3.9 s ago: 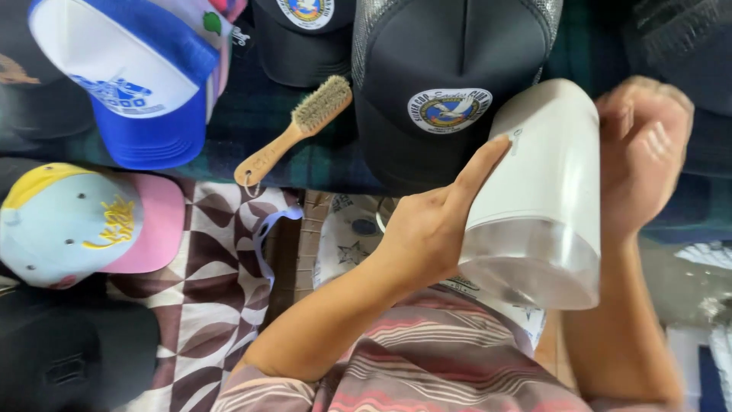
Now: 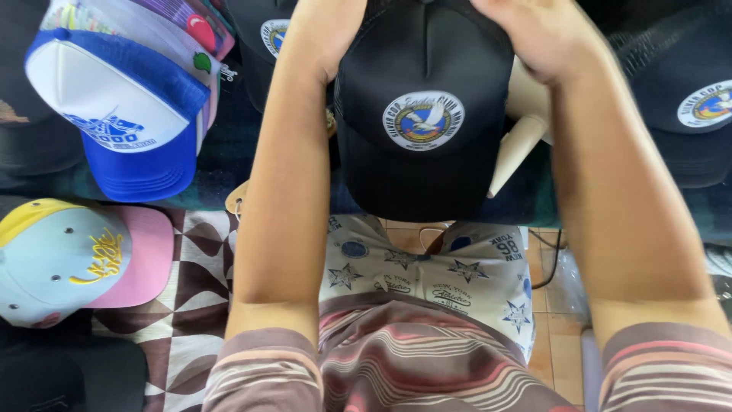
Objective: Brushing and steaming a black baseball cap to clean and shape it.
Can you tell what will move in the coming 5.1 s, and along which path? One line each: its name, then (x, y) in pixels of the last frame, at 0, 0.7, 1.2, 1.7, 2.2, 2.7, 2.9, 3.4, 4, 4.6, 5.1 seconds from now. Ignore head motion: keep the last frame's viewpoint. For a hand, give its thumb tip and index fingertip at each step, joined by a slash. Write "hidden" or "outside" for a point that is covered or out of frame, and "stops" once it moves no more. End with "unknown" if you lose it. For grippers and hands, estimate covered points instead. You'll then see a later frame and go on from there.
black trucker cap with eagle logo: (423, 97) (421, 86) (423, 83) (420, 89) stops
left hand: (366, 1)/outside outside outside (322, 1)/outside (308, 2)/outside (321, 26)/outside stops

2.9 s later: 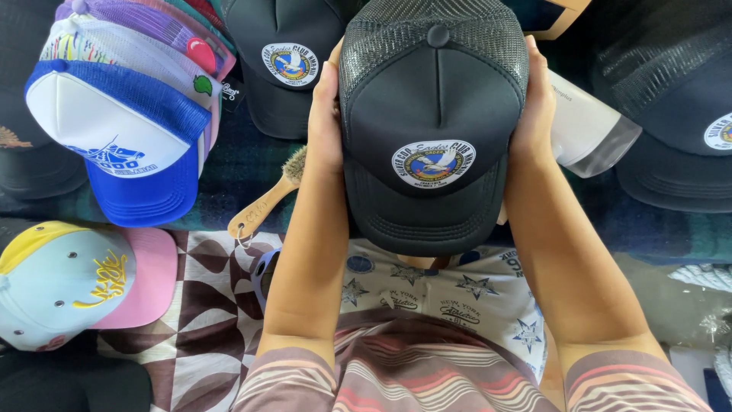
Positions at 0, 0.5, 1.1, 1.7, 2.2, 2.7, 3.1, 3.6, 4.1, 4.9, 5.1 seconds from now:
left hand: (328, 62)/(359, 28) (328, 61)/(356, 29) (328, 63)/(357, 30) (330, 63)/(356, 30) (329, 63)/(357, 29) (330, 60)/(357, 26) (329, 62)/(356, 26) (329, 62)/(357, 27) (320, 58)/(348, 18) (349, 60)/(360, 7) (342, 105)/(333, 42)
right hand: (531, 41)/(504, 44) (531, 41)/(502, 39) (527, 44)/(506, 35) (527, 53)/(508, 33) (526, 54)/(508, 38) (527, 54)/(511, 40) (525, 53)/(506, 41) (528, 56)/(509, 40) (513, 29)/(503, 19) (545, 44)/(508, 8) (546, 88)/(529, 30)

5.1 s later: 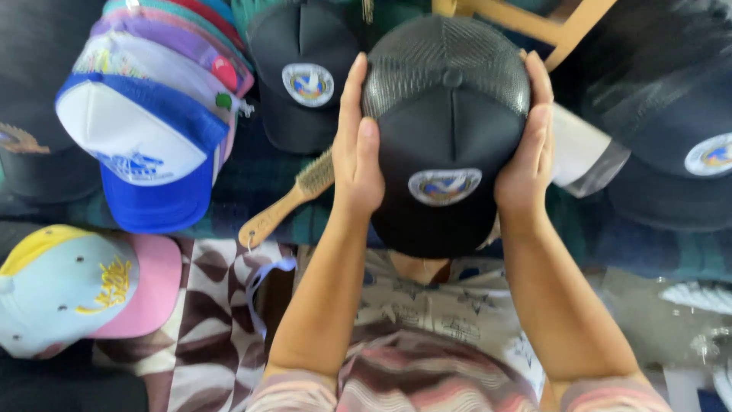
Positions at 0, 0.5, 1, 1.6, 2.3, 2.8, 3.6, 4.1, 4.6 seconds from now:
left hand: (364, 117)/(357, 62) (354, 67)/(373, 30) (351, 70)/(374, 32) (350, 71)/(373, 34) (350, 72)/(372, 34) (350, 70)/(372, 34) (349, 70)/(371, 33) (350, 69)/(372, 34) (416, 37)/(408, 48)
right hand: (548, 108)/(532, 58) (538, 70)/(501, 61) (538, 76)/(503, 67) (539, 76)/(503, 67) (539, 75)/(496, 65) (537, 77)/(497, 65) (539, 76)/(496, 67) (537, 77)/(498, 66) (474, 45)/(467, 52)

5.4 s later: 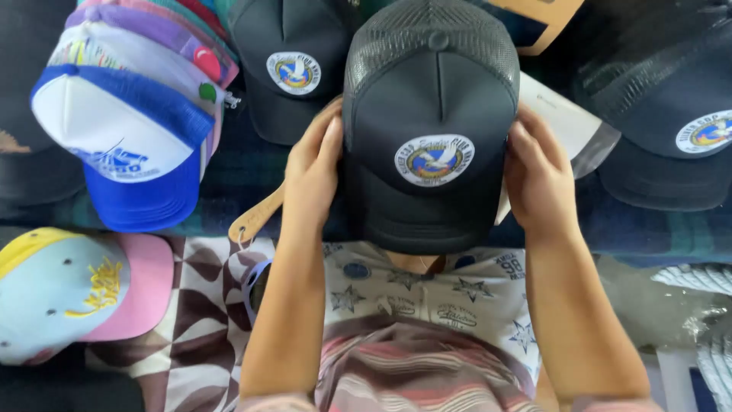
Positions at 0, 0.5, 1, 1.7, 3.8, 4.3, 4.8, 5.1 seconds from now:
black trucker cap with eagle logo: (431, 126) (432, 127) (446, 96) (506, 130) outside outside outside outside
left hand: (338, 119)/(347, 102) (340, 135)/(367, 139) (340, 106)/(372, 99) (380, 129)/(418, 110) outside outside outside outside
right hand: (518, 122)/(509, 98) (505, 138)/(487, 143) (537, 124)/(507, 104) (570, 155)/(554, 108) unknown

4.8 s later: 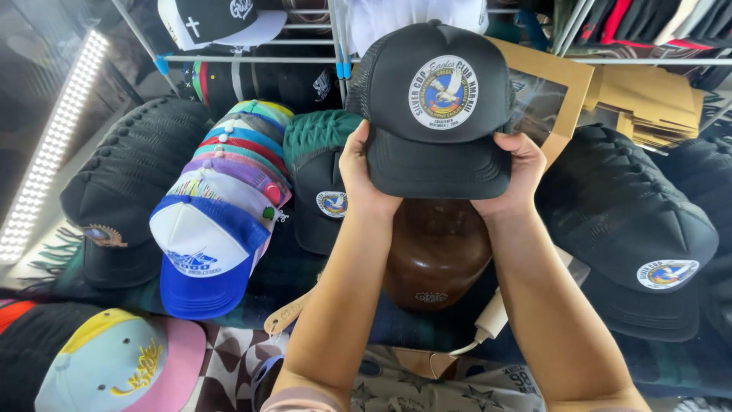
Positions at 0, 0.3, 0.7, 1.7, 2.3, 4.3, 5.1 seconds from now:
black trucker cap with eagle logo: (435, 109) (438, 112) (446, 111) (453, 119) (461, 117) (514, 132) (432, 273)
left hand: (368, 123)/(388, 118) (370, 126)/(388, 120) (376, 123)/(393, 109) (367, 116)/(402, 110) (371, 117)/(412, 106) (430, 142)/(431, 126) (361, 251)/(364, 248)
right hand: (495, 139)/(484, 105) (509, 120)/(484, 107) (520, 115)/(488, 103) (530, 132)/(495, 105) (529, 128)/(493, 100) (684, 108)/(672, 111) (498, 223)/(494, 221)

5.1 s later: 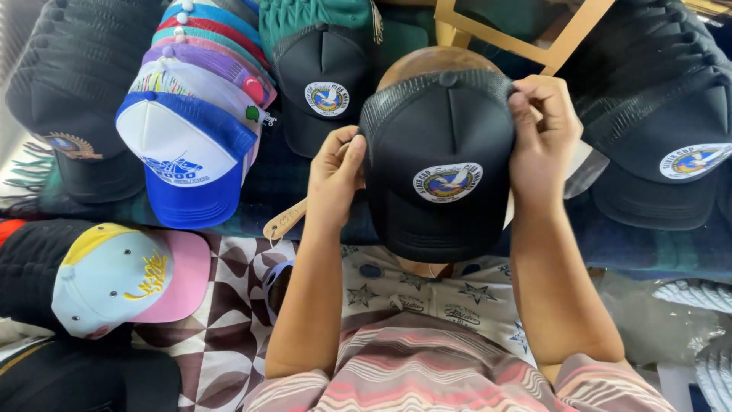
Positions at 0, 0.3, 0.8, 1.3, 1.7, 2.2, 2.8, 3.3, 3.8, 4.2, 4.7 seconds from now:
left hand: (361, 140)/(364, 138) (365, 142)/(361, 127) (371, 88)/(389, 63) (367, 96)/(382, 71) (379, 87)/(397, 62) (369, 97)/(388, 61) (388, 61)/(422, 46) (372, 61)/(416, 50) stops
right hand: (523, 93)/(517, 94) (521, 107)/(521, 84) (505, 102)/(511, 81) (547, 106)/(528, 65) (531, 105)/(509, 74) (524, 100)/(502, 113) (515, 71)/(483, 63) (519, 67)/(471, 53) (517, 66)/(472, 54) (521, 69)/(482, 61) (521, 68)/(485, 66)

